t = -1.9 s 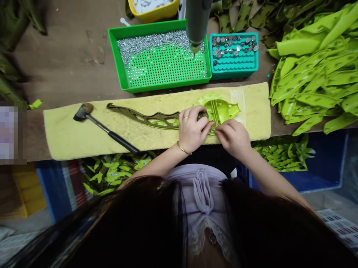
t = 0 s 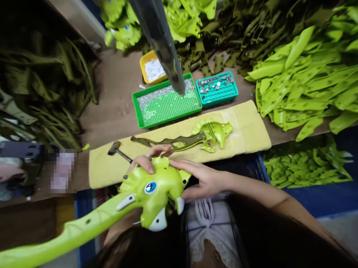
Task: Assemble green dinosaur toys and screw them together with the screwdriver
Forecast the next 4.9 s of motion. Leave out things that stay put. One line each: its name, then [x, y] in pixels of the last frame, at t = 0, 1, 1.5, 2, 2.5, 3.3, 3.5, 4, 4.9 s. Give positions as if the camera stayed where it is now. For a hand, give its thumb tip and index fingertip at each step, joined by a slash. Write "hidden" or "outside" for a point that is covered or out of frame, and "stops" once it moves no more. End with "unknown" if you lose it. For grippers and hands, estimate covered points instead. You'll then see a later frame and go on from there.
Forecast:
green dinosaur head shell with blue eye: [151, 194] [205, 135] [205, 133] [212, 130] [209, 129] [197, 141] [201, 137] [208, 133] [211, 136]
long olive openwork limb: [168, 142] [168, 142] [168, 142] [150, 138] [144, 142] [137, 146] [148, 147] [145, 155] [145, 152]
long olive openwork limb with grip: hidden hidden hidden hidden hidden hidden hidden [312, 32] [321, 77]
right hand: [184, 197]/[171, 161] [220, 141]/[211, 123] [218, 141]/[211, 123] [228, 116]/[232, 130] [221, 138]/[217, 122] [264, 39]/[262, 46] [271, 38]/[263, 48] [241, 101]/[240, 100] [231, 125]/[226, 120]

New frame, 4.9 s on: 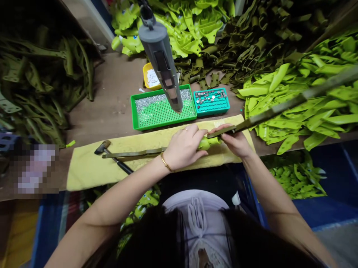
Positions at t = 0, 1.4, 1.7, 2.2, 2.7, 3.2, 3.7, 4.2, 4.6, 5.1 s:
green dinosaur head shell with blue eye: [202, 143] [195, 134] [198, 132] [198, 144] [192, 151] [187, 141] [192, 148] [195, 155] [190, 153] [182, 136]
long olive openwork limb: [137, 153] [118, 154] [118, 158] [123, 160] [128, 156] [133, 151] [136, 151] [144, 154] [141, 153] [141, 151]
long olive openwork limb with grip: [291, 103] [246, 76] [249, 80] [286, 90] [264, 76] [231, 92] [232, 100] [247, 101] [245, 100] [243, 99]
green leaf-shaped cover, hollow side: hidden hidden hidden hidden [267, 89] [258, 84] [252, 132] [250, 121] [250, 114] [247, 109]
left hand: [205, 151]/[205, 133] [204, 136]/[203, 122] [206, 136]/[206, 121] [211, 159]/[210, 131] [222, 137]/[214, 130] [218, 121]/[212, 116] [224, 127]/[217, 121] [227, 134]/[225, 114] [224, 131]/[225, 112] [220, 131]/[224, 109]
right hand: [221, 135]/[218, 130] [245, 111]/[249, 102] [208, 130]/[217, 121] [204, 145]/[208, 138] [204, 148]/[206, 143] [257, 88]/[253, 80] [240, 134]/[231, 122] [257, 112]/[233, 104] [250, 109]/[229, 104] [221, 122]/[220, 122]

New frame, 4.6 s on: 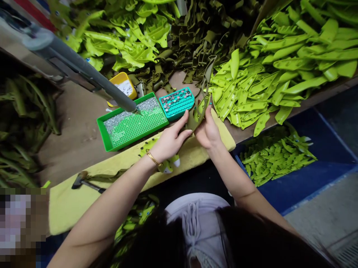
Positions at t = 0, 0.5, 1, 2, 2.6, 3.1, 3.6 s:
green dinosaur head shell with blue eye: [162, 162] [149, 148] [154, 144] [156, 164] [158, 168] [159, 169] [159, 166]
long olive openwork limb: [109, 177] [108, 174] [119, 167] [94, 176] [101, 180] [107, 174] [116, 172]
long olive openwork limb with grip: [202, 95] [201, 94] [203, 94] [196, 114] [195, 120] [200, 121] [199, 118]
green leaf-shaped cover, hollow side: [202, 109] [197, 106] [203, 104] [196, 123] hidden hidden hidden
green leaf-shaped cover: hidden hidden hidden [224, 88] [201, 126] [196, 138] [197, 125]
left hand: [191, 131]/[190, 112] [189, 131]/[187, 109] [191, 133]/[189, 112] [189, 139]/[188, 137] [194, 139]/[191, 140] [194, 147]/[193, 143] [195, 146]/[191, 137]
right hand: [209, 103]/[192, 102] [188, 122]/[190, 122] [189, 123]/[194, 126] [250, 67]/[243, 66] [201, 114]/[209, 115] [193, 146]/[187, 138] [196, 133]/[195, 132]

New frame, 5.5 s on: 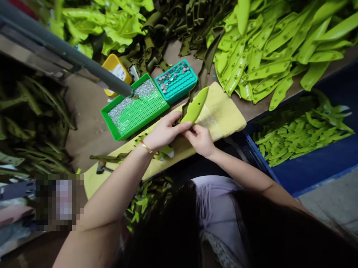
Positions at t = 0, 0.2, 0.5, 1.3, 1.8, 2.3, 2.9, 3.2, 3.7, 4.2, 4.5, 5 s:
grey electric screwdriver: [70, 54] [70, 54] [54, 54] [127, 45] [103, 35] [173, 88] [123, 40] [132, 41] [117, 119] [115, 77] [113, 56] [113, 62]
green dinosaur head shell with blue eye: [159, 151] [148, 151] [137, 151] [133, 150] [132, 150] stops
long olive openwork limb: [115, 158] [99, 158] [84, 158] [70, 161] [69, 161] [77, 161] [72, 160] [69, 160] [72, 163] [72, 163] [71, 161] [70, 160]
long olive openwork limb with grip: [199, 83] [185, 106] [184, 120] [167, 123] [169, 120] [171, 120] [168, 123] [165, 124] [166, 123] [165, 121] [164, 125] [165, 124]
green leaf-shaped cover: [195, 107] [193, 114] [188, 123] stops
right hand: [180, 130]/[183, 134] [173, 128]/[180, 136] [69, 70]/[62, 45] [110, 69]/[119, 61] [92, 61]/[103, 45] [157, 105]/[165, 90] [107, 65]/[122, 57] [120, 72]/[128, 60] [117, 130]/[113, 106] unknown

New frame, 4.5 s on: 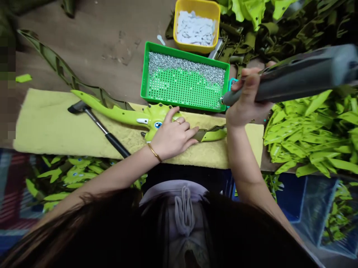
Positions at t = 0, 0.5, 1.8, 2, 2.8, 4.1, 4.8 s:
grey electric screwdriver: [294, 76] [303, 89] [287, 56] [281, 58] [277, 137] [250, 33] [259, 83]
green dinosaur head shell with blue eye: [156, 123] [155, 121] [159, 124] [159, 123] [165, 125] [167, 127] [172, 126]
long olive openwork limb: [73, 80] [72, 77] [80, 81] [72, 75] [85, 93] [77, 85] [86, 88]
long olive openwork limb with grip: [213, 130] [213, 129] [205, 133] [205, 133] hidden [203, 136] [200, 137]
left hand: [198, 140]/[199, 129] [198, 141]/[198, 129] [156, 140]/[145, 136] [164, 138]/[149, 136] [177, 141]/[177, 134] [162, 138]/[158, 136] [171, 141]/[162, 135]
right hand: [259, 78]/[269, 69] [281, 85]/[292, 67] [254, 57]/[250, 59] [253, 57]/[254, 58] [213, 151]/[227, 111] [219, 36]/[223, 37] [200, 106]/[212, 82]

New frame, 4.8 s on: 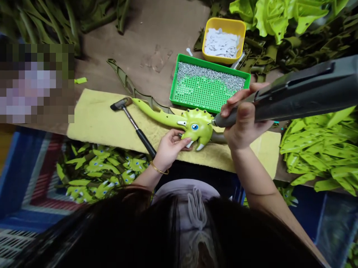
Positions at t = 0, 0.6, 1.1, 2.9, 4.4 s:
grey electric screwdriver: [291, 93] [265, 23] [241, 39] hidden [219, 115]
green dinosaur head shell with blue eye: [194, 127] [194, 127] [194, 127] [190, 126] [186, 129]
long olive openwork limb with grip: [219, 138] [218, 127] [216, 128] hidden [232, 139]
left hand: [194, 139]/[184, 134] [193, 139]/[185, 134] [192, 139]/[184, 135] [195, 148]/[184, 134] [197, 148]/[189, 141]
right hand: [236, 109]/[244, 90] [231, 32]/[236, 18] [214, 42]/[221, 39] unknown

